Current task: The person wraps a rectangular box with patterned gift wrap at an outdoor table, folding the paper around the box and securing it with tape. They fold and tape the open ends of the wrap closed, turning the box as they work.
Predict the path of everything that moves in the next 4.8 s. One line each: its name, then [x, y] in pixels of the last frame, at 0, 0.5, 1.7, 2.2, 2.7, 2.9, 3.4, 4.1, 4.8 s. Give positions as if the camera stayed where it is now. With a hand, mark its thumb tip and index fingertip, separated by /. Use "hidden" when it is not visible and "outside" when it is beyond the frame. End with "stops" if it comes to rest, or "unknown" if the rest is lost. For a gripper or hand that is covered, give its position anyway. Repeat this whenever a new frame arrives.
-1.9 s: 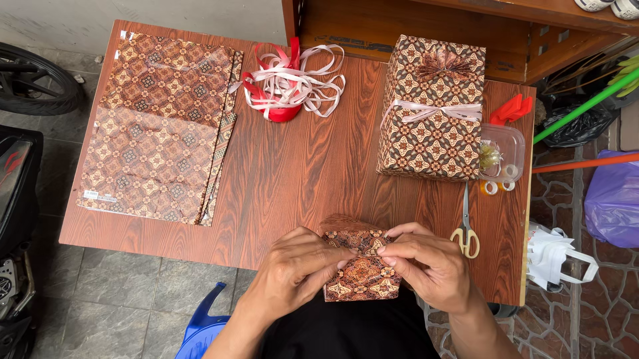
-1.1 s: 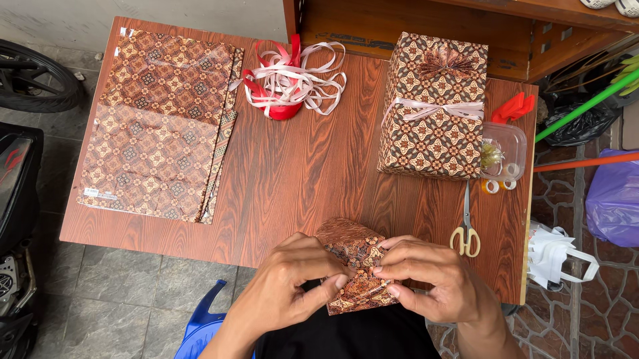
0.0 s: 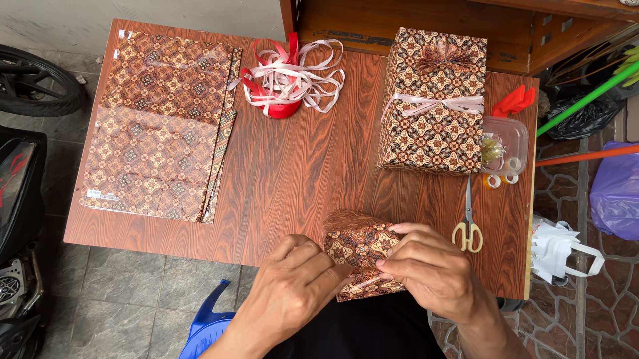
long box in brown patterned gift wrap: [361, 257] [353, 253] [316, 203] [328, 221] [327, 269] [329, 272] [335, 276] [342, 275] [328, 288]
left hand: [342, 288]/[347, 269] [329, 282]/[336, 260] [206, 224]/[208, 207] [236, 245]/[237, 237] [296, 275]/[299, 264] [301, 278]/[304, 268] [309, 284]/[314, 273] [319, 283]/[324, 272] [320, 298]/[318, 286]
right hand: [382, 269]/[380, 265] [383, 259]/[385, 254] [401, 232]/[398, 212] [400, 229]/[401, 211] [334, 254]/[335, 246] [343, 267]/[341, 259] [339, 279]/[340, 272] [342, 289]/[338, 282] [356, 307]/[358, 281]

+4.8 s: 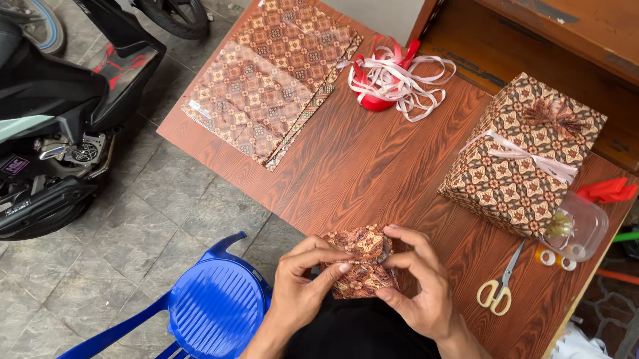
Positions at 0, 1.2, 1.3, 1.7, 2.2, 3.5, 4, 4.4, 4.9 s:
long box in brown patterned gift wrap: [358, 262] [386, 312] [387, 312] [387, 313] [384, 325] [402, 276] [399, 283] [402, 289] [410, 286]
left hand: [347, 267]/[350, 256] [370, 336]/[367, 321] [373, 337]/[370, 317] [372, 334]/[369, 324] outside/[377, 347] [380, 291]/[371, 282] [382, 298]/[375, 284] [375, 291]/[374, 271] [396, 314]/[402, 305]
right hand: [378, 290]/[388, 271] [391, 324]/[390, 317] [391, 326]/[393, 320] [394, 317]/[393, 312] [405, 310]/[400, 310] [428, 301]/[441, 289] [424, 304]/[428, 291] [425, 293]/[429, 281] [420, 327]/[437, 320]

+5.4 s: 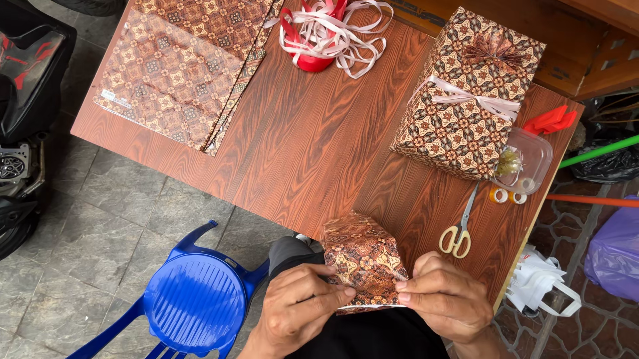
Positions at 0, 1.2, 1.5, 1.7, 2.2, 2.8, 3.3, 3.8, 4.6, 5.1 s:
long box in brown patterned gift wrap: [361, 259] [360, 248] [365, 250] [365, 248] [365, 249] [363, 241] [366, 236] [370, 210] [341, 176] [367, 234]
left hand: [352, 298]/[353, 290] [324, 277]/[337, 259] [331, 284]/[359, 265] [339, 278]/[345, 252] [336, 281]/[366, 260] [339, 271]/[351, 254] [351, 256]/[354, 244] [345, 275]/[320, 174] [330, 215]/[313, 178] [341, 244]/[317, 182]
right hand: [394, 299]/[403, 294] [405, 268]/[392, 256] [413, 266]/[382, 252] [398, 260]/[379, 258] [380, 287]/[373, 258] [367, 280]/[367, 250] [380, 254]/[384, 238] [476, 217]/[482, 192] [377, 215]/[375, 185] [409, 230]/[397, 204]

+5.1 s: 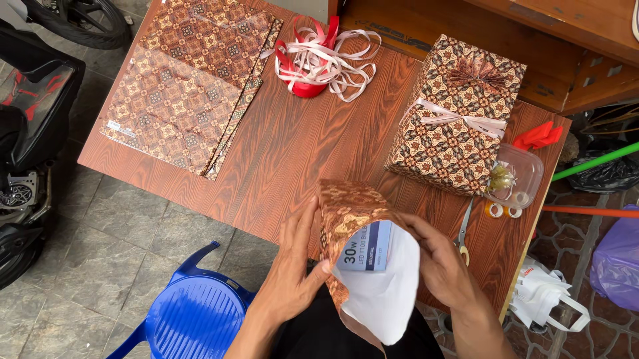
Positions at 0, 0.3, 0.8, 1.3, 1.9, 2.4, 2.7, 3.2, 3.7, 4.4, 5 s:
long box in brown patterned gift wrap: [361, 249] [353, 258] [347, 234] [335, 220] [329, 227] [343, 252] [352, 258] [356, 255] [349, 255] [348, 253] [354, 245]
left hand: [334, 261]/[311, 200] [322, 246]/[321, 211] [345, 275]/[321, 246] [326, 235]/[314, 200] [333, 242]/[323, 215] [352, 275]/[315, 237] [356, 290]/[336, 221] [353, 294]/[330, 222] [353, 288]/[332, 226] [337, 266]/[331, 246] [348, 275]/[324, 208]
right hand: [404, 244]/[391, 218] [371, 253]/[373, 235] [362, 265]/[360, 233] [364, 242]/[364, 218] [362, 235]/[348, 232] [364, 284]/[372, 262] [392, 285]/[374, 254] [387, 222]/[374, 203] [361, 234]/[358, 229] [362, 263]/[368, 242] [362, 244]/[364, 221]

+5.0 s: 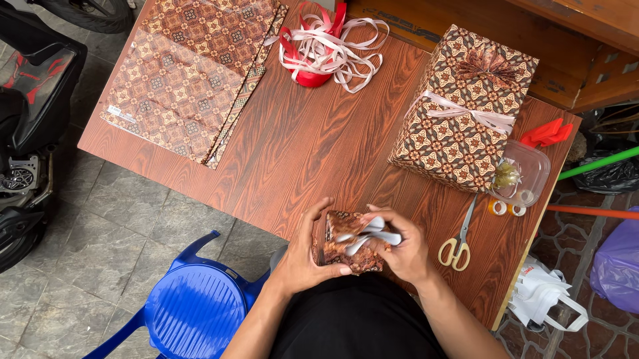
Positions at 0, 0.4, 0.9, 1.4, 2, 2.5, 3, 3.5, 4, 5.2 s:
long box in brown patterned gift wrap: [354, 242] [362, 222] [339, 209] [333, 201] [346, 235] [343, 236] [331, 231] [327, 232] [331, 234] [324, 232]
left hand: [348, 273]/[325, 204] [298, 245]/[293, 199] [289, 250]/[289, 220] [307, 237]/[300, 210] [339, 272]/[331, 263] [332, 279]/[334, 254] [312, 268]/[308, 253] [312, 265]/[320, 252] [320, 256]/[324, 245] [308, 253]/[311, 240]
right hand: [363, 242]/[366, 219] [422, 197]/[424, 185] [392, 195]/[387, 194] [354, 285]/[364, 224] [379, 272]/[380, 270] [375, 270]/[370, 256] [349, 273]/[352, 259] [331, 266]/[335, 253] [329, 260]/[335, 247] [340, 256]/[345, 245]

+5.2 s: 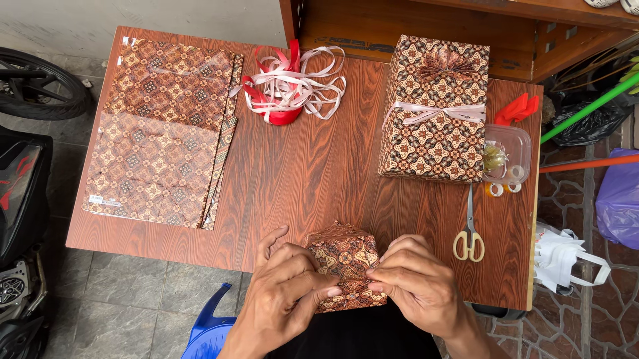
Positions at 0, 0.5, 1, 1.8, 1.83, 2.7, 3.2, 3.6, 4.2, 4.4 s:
long box in brown patterned gift wrap: [346, 267] [351, 270] [349, 267] [348, 269] [346, 269] [352, 265] [343, 260] [295, 213] [313, 208] [315, 216]
left hand: [337, 294]/[336, 280] [336, 294]/[331, 280] [347, 296]/[350, 281] [335, 296]/[323, 284] [334, 296]/[322, 284] [330, 285]/[326, 270] [328, 275]/[320, 273] [238, 199]/[243, 204] [251, 262]/[259, 260] [273, 286]/[281, 291]
right hand: [368, 287]/[370, 275] [376, 285]/[375, 275] [357, 291]/[358, 279] [368, 283]/[370, 276] [371, 283]/[372, 275] [386, 271]/[381, 266] [380, 264]/[384, 258] [406, 242]/[404, 219] [384, 277]/[384, 260] [382, 287]/[380, 271]

